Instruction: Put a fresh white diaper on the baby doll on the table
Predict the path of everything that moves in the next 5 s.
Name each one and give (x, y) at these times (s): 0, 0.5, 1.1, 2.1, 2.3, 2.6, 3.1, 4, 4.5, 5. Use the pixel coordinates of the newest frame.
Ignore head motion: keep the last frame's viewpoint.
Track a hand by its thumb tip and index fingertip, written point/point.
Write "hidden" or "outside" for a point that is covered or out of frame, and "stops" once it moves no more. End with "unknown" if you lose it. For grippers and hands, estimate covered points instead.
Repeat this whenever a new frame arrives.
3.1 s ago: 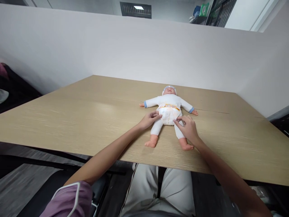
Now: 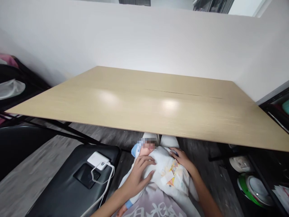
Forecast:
black smartphone: (87, 175) (87, 175) (87, 175) (87, 175) (87, 175) (87, 175) (87, 175) (80, 173) (76, 171) (109, 144)
left hand: (152, 171)/(156, 165) (156, 168)/(154, 167) (155, 161)/(155, 164) (159, 164)/(159, 165) (161, 162)/(160, 162) (159, 163)/(163, 160) (151, 183)/(157, 166) unknown
right hand: (170, 151)/(168, 150) (166, 156)/(162, 154) (161, 160)/(159, 159) (164, 162)/(161, 162) (165, 160)/(161, 160) (167, 159)/(163, 158) (157, 161)/(155, 164) (149, 169)/(147, 167) (148, 169)/(144, 170) (113, 162)/(126, 158)

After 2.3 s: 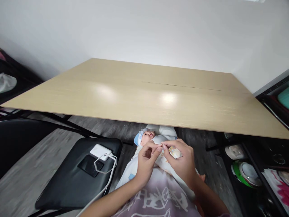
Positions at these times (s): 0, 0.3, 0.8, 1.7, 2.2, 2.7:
black smartphone: (91, 166) (91, 166) (91, 166) (83, 163) (79, 161) (110, 135)
left hand: (161, 148)/(160, 149) (159, 150)/(163, 147) (152, 167)/(157, 152) unknown
right hand: (165, 147)/(161, 146) (166, 145)/(163, 145) (157, 149)/(155, 151) (150, 156)/(147, 154) (149, 156)/(146, 157) (116, 151)/(127, 148)

